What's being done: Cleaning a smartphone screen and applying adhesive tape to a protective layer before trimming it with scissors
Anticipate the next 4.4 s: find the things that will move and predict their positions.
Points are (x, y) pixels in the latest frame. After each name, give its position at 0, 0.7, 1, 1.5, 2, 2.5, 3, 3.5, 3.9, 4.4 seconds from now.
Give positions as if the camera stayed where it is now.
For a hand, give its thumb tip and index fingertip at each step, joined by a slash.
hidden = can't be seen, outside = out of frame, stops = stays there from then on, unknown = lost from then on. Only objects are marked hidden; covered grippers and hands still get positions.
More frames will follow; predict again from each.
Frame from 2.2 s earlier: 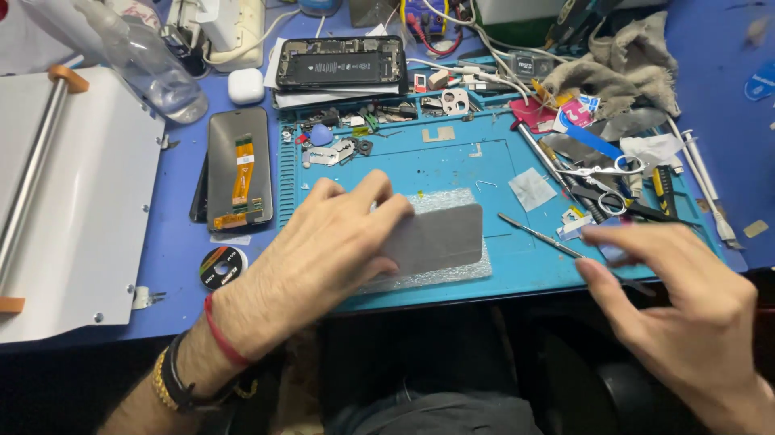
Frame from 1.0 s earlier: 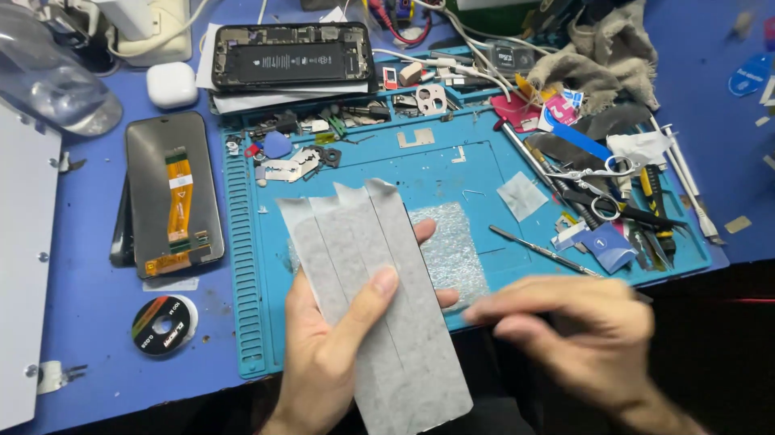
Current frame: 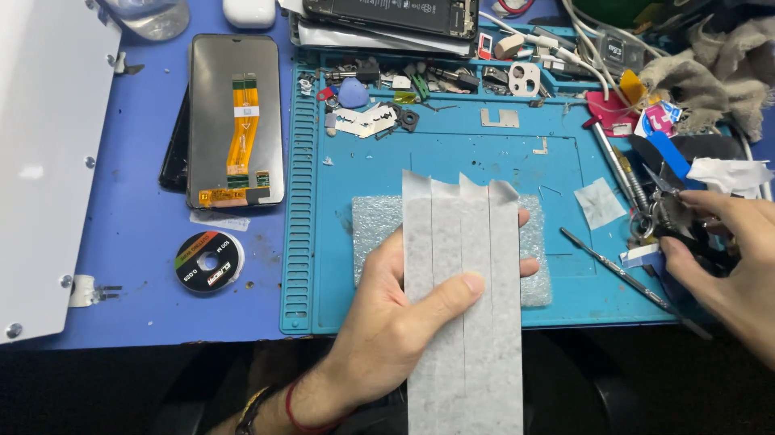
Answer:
tape-covered phone protective layer: (464, 314) (505, 328) (502, 326) (557, 363) (528, 359) (520, 366) (504, 348) (513, 343) stops
small metal scissors: (665, 203) (713, 248) (742, 276) (585, 244) (578, 237) (628, 330) (604, 247) (612, 272) (601, 272) (605, 272)
left hand: (482, 275)/(499, 211) (531, 289)/(531, 205) (532, 288)/(524, 197) (607, 343)/(615, 278) (566, 347)/(566, 297) (549, 363)/(545, 339) (540, 312)/(544, 272) (550, 300)/(563, 250) (548, 300)/(549, 267) (551, 301)/(556, 258)
right hand: (669, 246)/(685, 193) outside (689, 247)/(717, 238) (588, 276)/(593, 257) (627, 300)/(571, 265) (599, 297)/(571, 316) (592, 294)/(578, 238) (575, 312)/(595, 285) (571, 309)/(595, 284) (575, 306)/(597, 272)

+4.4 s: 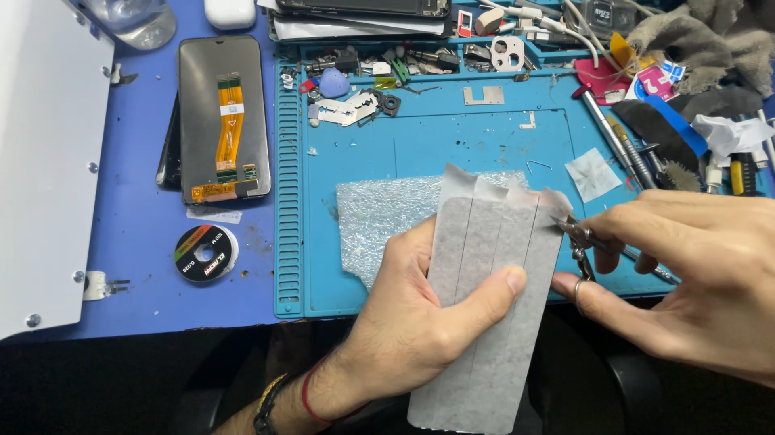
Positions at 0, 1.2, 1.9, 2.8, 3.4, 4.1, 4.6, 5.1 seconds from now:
tape-covered phone protective layer: (486, 314) (482, 315) (494, 329) (499, 338) (496, 336) (491, 323) (486, 325) (483, 325)
small metal scissors: (580, 240) (610, 247) (617, 255) (634, 262) (659, 269) (626, 252) (639, 256) (653, 258)
left hand: (517, 271)/(526, 229) (518, 283)/(516, 265) (527, 295)/(520, 293) (533, 304)/(528, 299) (535, 312)/(525, 305) (527, 292)/(530, 278) (526, 295)/(529, 278) (525, 301)/(517, 289)
right hand: (554, 278)/(574, 242) (591, 294)/(593, 243) (595, 310)/(618, 255) (612, 323)/(618, 259) (644, 330)/(636, 270) (622, 308)/(630, 266) (636, 309)/(629, 278) (649, 307)/(624, 266)

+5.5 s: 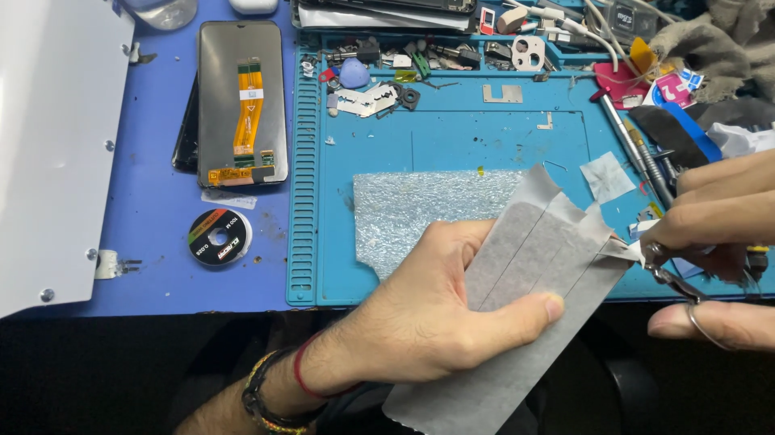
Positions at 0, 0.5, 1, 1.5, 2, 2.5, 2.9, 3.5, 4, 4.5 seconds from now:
tape-covered phone protective layer: (510, 329) (510, 329) (512, 336) (511, 336) (525, 342) (525, 335) (528, 340) stops
left hand: (556, 302)/(532, 297) (556, 306)/(545, 295) (558, 313)/(547, 308) (553, 311)/(533, 310) (570, 315)/(550, 309) (570, 310)/(562, 294) (573, 315)/(554, 311) (575, 321)/(555, 315) (582, 318)/(569, 315) (577, 314)/(557, 313)
right hand: (646, 326)/(643, 274) (666, 315)/(647, 263) (648, 330)/(637, 274) (659, 341)/(652, 286) (649, 331)/(648, 282) (660, 312)/(639, 263) (647, 325)/(703, 285) (653, 328)/(657, 287) (645, 330)/(671, 282) (648, 316)/(664, 269)

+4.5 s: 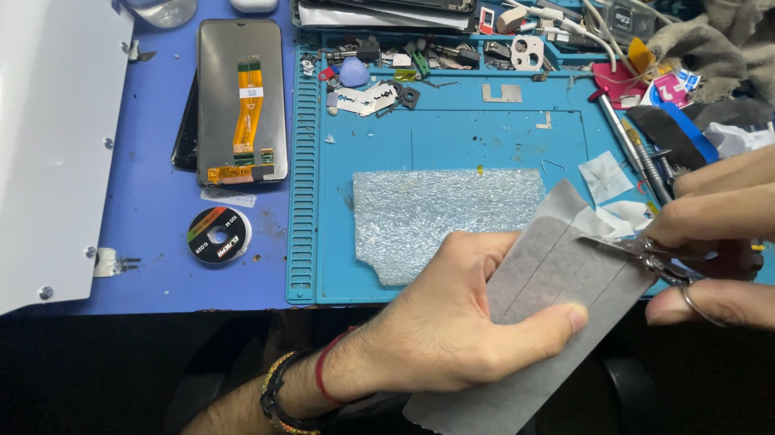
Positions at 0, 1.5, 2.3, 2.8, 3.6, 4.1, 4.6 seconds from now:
tape-covered phone protective layer: (533, 338) (532, 337) (519, 347) (491, 363) (482, 376) (491, 289) (403, 261)
small metal scissors: (654, 257) (628, 249) (636, 263) (641, 275) (660, 291) (728, 246) (707, 276)
white tape offcut: hidden hidden (595, 229) (597, 252) (620, 270) (686, 218) (677, 247)
left hand: (577, 312)/(557, 311) (574, 314)/(557, 310) (572, 331)/(555, 330) (554, 360)/(537, 346) (544, 377)/(532, 369) (517, 256)/(524, 240) (467, 243)/(490, 147)
right hand: (647, 314)/(663, 268) (624, 305)/(633, 276) (622, 267)/(631, 240) (625, 286)/(635, 260) (650, 345)/(666, 317) (705, 320)/(690, 265) (685, 325)/(683, 278)

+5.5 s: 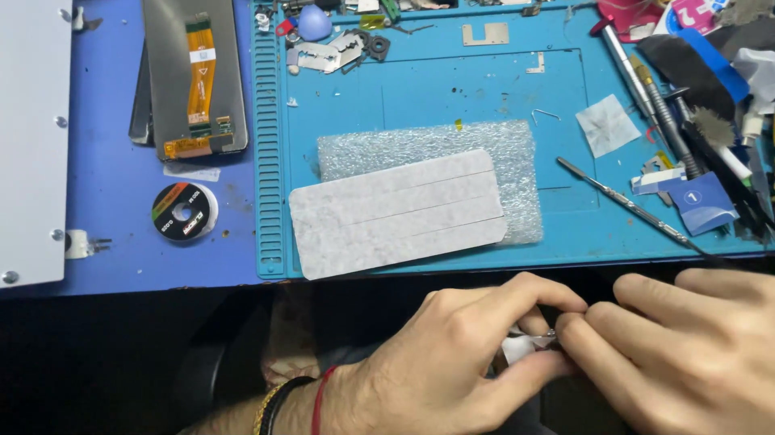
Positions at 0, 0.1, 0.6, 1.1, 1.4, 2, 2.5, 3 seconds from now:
small metal scissors: (551, 337) (544, 333) (532, 343) (678, 206) (637, 265) (567, 306) (580, 334) (713, 229)
white tape offcut: (521, 347) (511, 344) (453, 346) (386, 353) (414, 350) (516, 297) (515, 286) (476, 390)
left hand: (571, 371)/(581, 310) (549, 354)/(559, 313) (460, 342)/(468, 338) (407, 347)/(410, 343) (443, 346)/(442, 351) (543, 304)/(542, 296) (526, 283)/(532, 284) (514, 365)/(535, 379)
right hand: (569, 338)/(608, 349) (551, 326)/(606, 351) (544, 341)/(540, 301) (676, 250)/(665, 204) (624, 317)/(645, 259) (535, 325)/(599, 327) (561, 406)/(564, 365) (688, 271)/(674, 245)

